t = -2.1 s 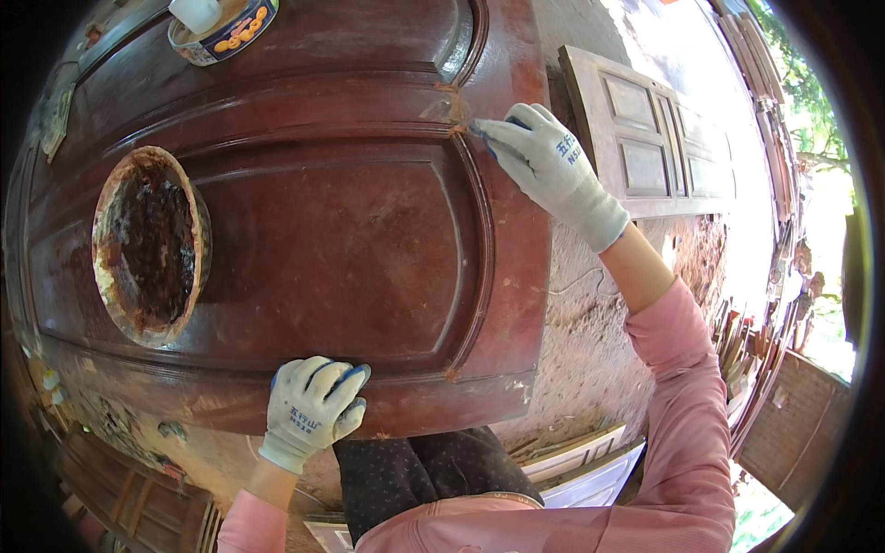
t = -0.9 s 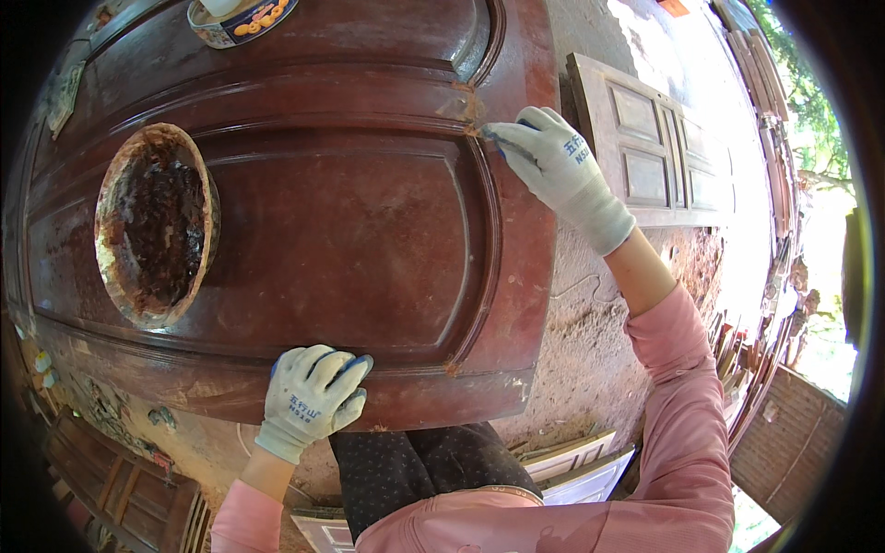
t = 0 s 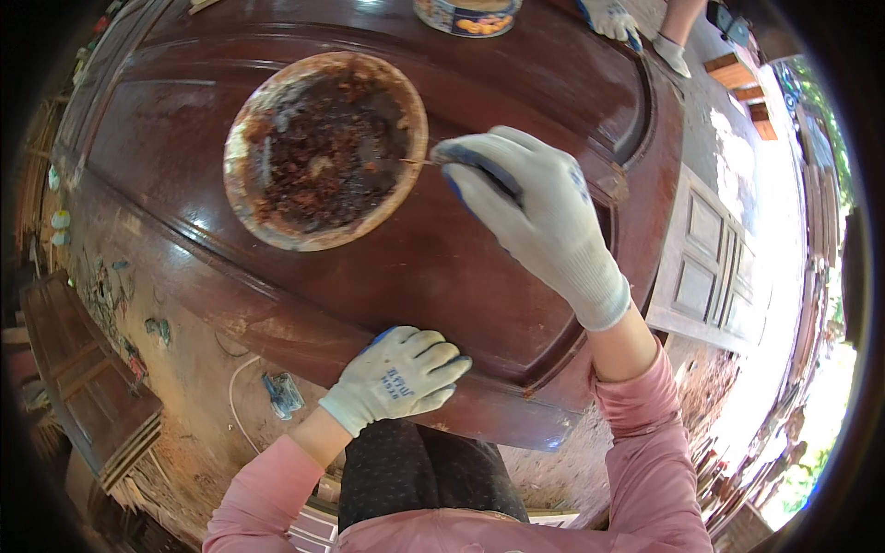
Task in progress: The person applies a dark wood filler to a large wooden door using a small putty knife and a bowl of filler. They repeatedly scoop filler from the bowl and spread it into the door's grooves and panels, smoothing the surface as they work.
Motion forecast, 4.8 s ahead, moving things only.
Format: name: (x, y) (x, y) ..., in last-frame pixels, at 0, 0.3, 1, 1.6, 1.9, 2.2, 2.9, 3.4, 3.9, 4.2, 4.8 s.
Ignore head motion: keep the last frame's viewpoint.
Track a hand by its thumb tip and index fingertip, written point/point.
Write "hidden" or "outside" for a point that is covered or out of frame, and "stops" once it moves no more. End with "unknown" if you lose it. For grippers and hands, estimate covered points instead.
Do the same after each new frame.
round bowl of dark wood filler: (326, 151) (326, 151) (326, 151) (336, 172) (323, 155) (319, 152) (312, 148) (272, 152) (156, 186) (155, 156) (167, 120)
small putty knife: (426, 162) (334, 125) (452, 295) (400, 268) (389, 248) (385, 251) (375, 234) (384, 231) (427, 248) (468, 287) (388, 252)
left hand: (450, 389)/(465, 363) (447, 367)/(454, 345) (227, 241)/(232, 226) (281, 137)/(283, 112) (269, 119)/(278, 105) (252, 128)/(277, 131) (244, 192)/(258, 190) (211, 189)/(242, 183) (129, 225)/(143, 218) (142, 195)/(148, 196) (105, 233)/(116, 244)
right hand: (462, 173)/(449, 152) (353, 125)/(346, 111) (452, 312)/(462, 294) (393, 292)/(409, 278) (381, 280)/(400, 264) (374, 276)/(392, 260) (358, 259)/(383, 242) (367, 252)/(391, 242) (417, 267)/(426, 251) (461, 302)/(474, 290) (384, 261)/(393, 247)

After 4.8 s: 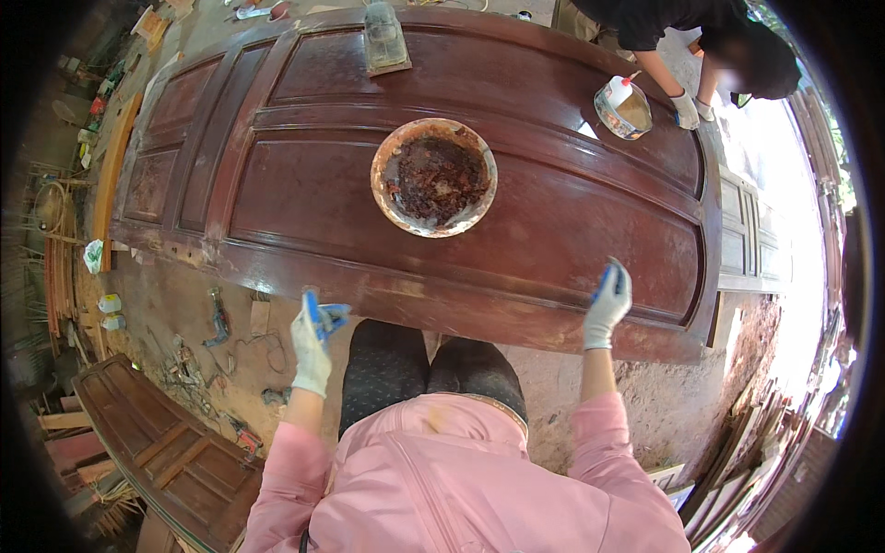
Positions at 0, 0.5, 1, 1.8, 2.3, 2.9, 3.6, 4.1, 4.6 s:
small putty knife: (611, 261) (479, 192) (482, 190) (471, 186) (467, 185) (464, 172) (332, 230) (231, 242) (238, 243)
left hand: (313, 295)/(329, 305) (328, 208)/(323, 184) (344, 190)/(338, 161) unknown
right hand: (612, 267)/(611, 258) (481, 187)/(483, 192) (480, 184)/(483, 195) (481, 183)/(480, 192) (479, 182)/(475, 193) (478, 174)/(475, 175) (332, 240)/(335, 228) (238, 253)/(234, 239) (245, 255)/(238, 243)

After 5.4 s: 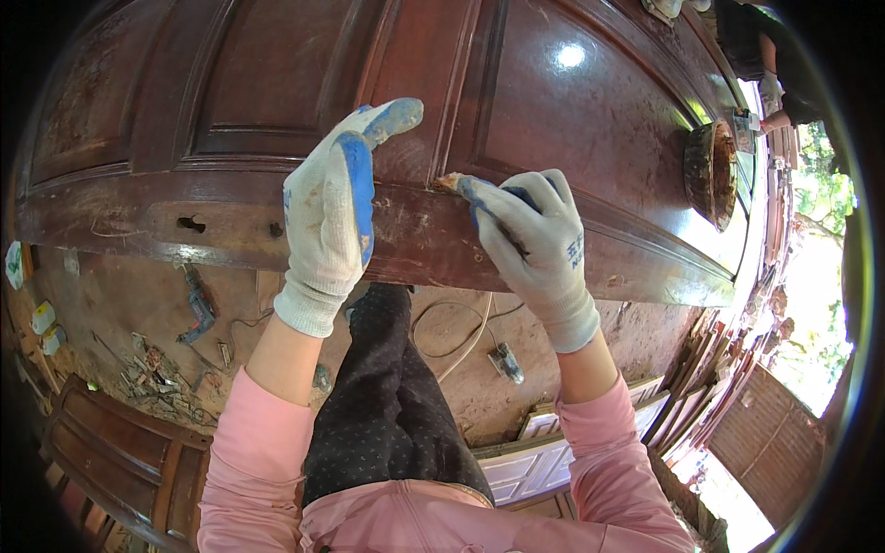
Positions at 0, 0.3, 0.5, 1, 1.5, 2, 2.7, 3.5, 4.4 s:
small putty knife: (455, 184) (447, 189) (455, 182) (460, 182) (450, 191) (469, 184) (497, 182) (391, 199) (412, 265)
left hand: (337, 147)/(394, 112) (345, 145)/(394, 112) (345, 149)/(385, 114) (346, 152)/(382, 112) (358, 155)/(385, 115) (350, 147)/(393, 119) (312, 164)/(326, 108) (253, 76)/(314, 58) (250, 75)/(318, 51)
right hand: (482, 214)/(468, 188) (476, 222)/(466, 194) (483, 214)/(475, 185) (481, 212)/(470, 182) (472, 221)/(463, 192) (490, 213)/(484, 187) (520, 209)/(520, 188) (391, 249)/(398, 211) (418, 302)/(423, 272)

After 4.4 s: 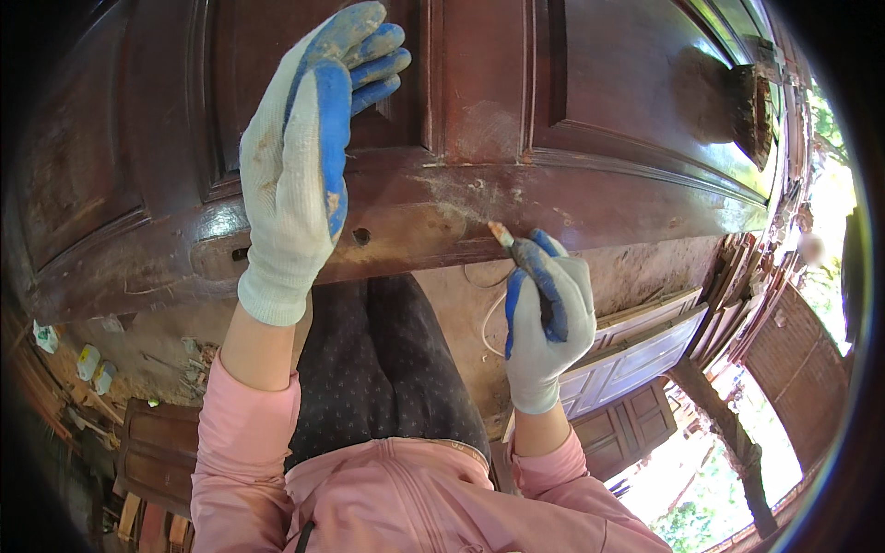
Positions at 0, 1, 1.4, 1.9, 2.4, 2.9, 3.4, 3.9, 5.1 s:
small putty knife: (505, 238) (465, 172) (451, 180) (466, 188) (460, 177) (471, 161) (467, 150) (450, 142) (436, 125)
left hand: (287, 68)/(358, 18) (337, 68)/(399, 24) (334, 72)/(405, 35) (327, 71)/(405, 36) (335, 72)/(410, 37) (346, 71)/(405, 33) (339, 79)/(381, 23) (313, 63)/(376, 15) (327, 74)/(349, 28)
right hand: (513, 273)/(521, 246) (458, 217)/(467, 185) (452, 230)/(454, 196) (457, 230)/(472, 198) (454, 218)/(475, 192) (477, 223)/(478, 172) (488, 199)/(481, 174) (487, 187)/(475, 165) (475, 156)/(453, 130)

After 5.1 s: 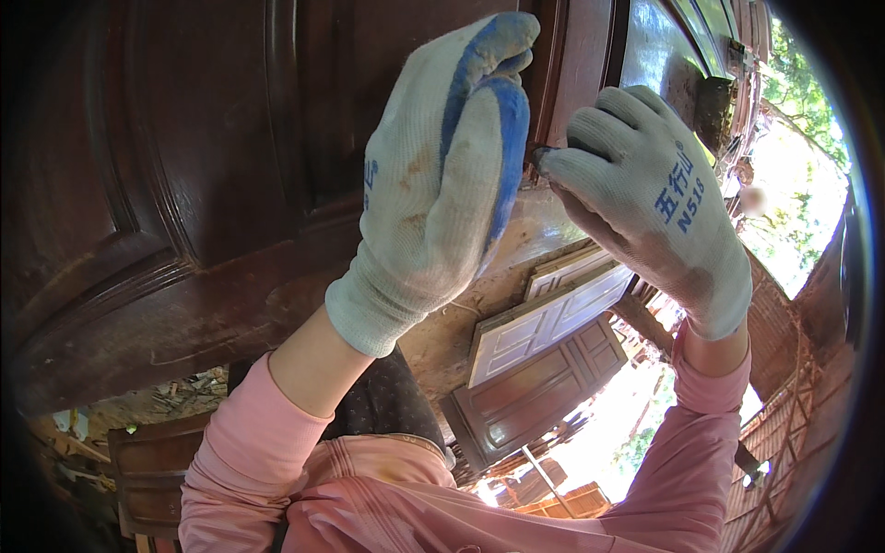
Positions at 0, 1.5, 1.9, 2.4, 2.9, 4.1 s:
small putty knife: (538, 156) (533, 163) (531, 168) (547, 161) (556, 168) (534, 163)
left hand: (490, 106)/(509, 54) (498, 131)/(504, 64) (496, 135)/(500, 65) (500, 137)/(500, 61) (504, 139)/(502, 60) (433, 120)/(438, 65)
right hand: (567, 188)/(567, 173) (568, 183)/(561, 167) (563, 179)/(554, 162) (577, 197)/(574, 173) (572, 213)/(572, 189) (561, 179)/(564, 167)

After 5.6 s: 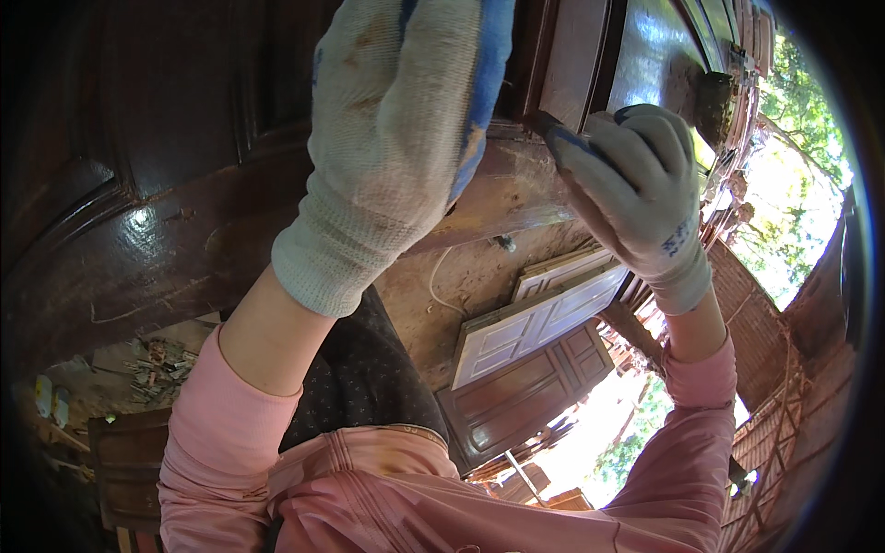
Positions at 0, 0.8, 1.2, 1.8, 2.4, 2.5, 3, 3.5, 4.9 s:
small putty knife: (542, 124) (541, 123) (547, 120) (553, 113) (545, 109) (544, 96) (554, 99) (537, 120) (551, 109)
left hand: outside (438, 45)/outside (493, 65)/outside (516, 41)/outside (504, 26)/outside (500, 22)/outside (490, 0)/outside outside outside
right hand: (570, 177)/(564, 146) (583, 145)/(568, 111) (586, 158)/(571, 122) (581, 124)/(599, 130) (596, 135)/(585, 102) (598, 116)/(589, 84) (587, 122)/(574, 85) (570, 152)/(558, 117) (595, 142)/(571, 102)

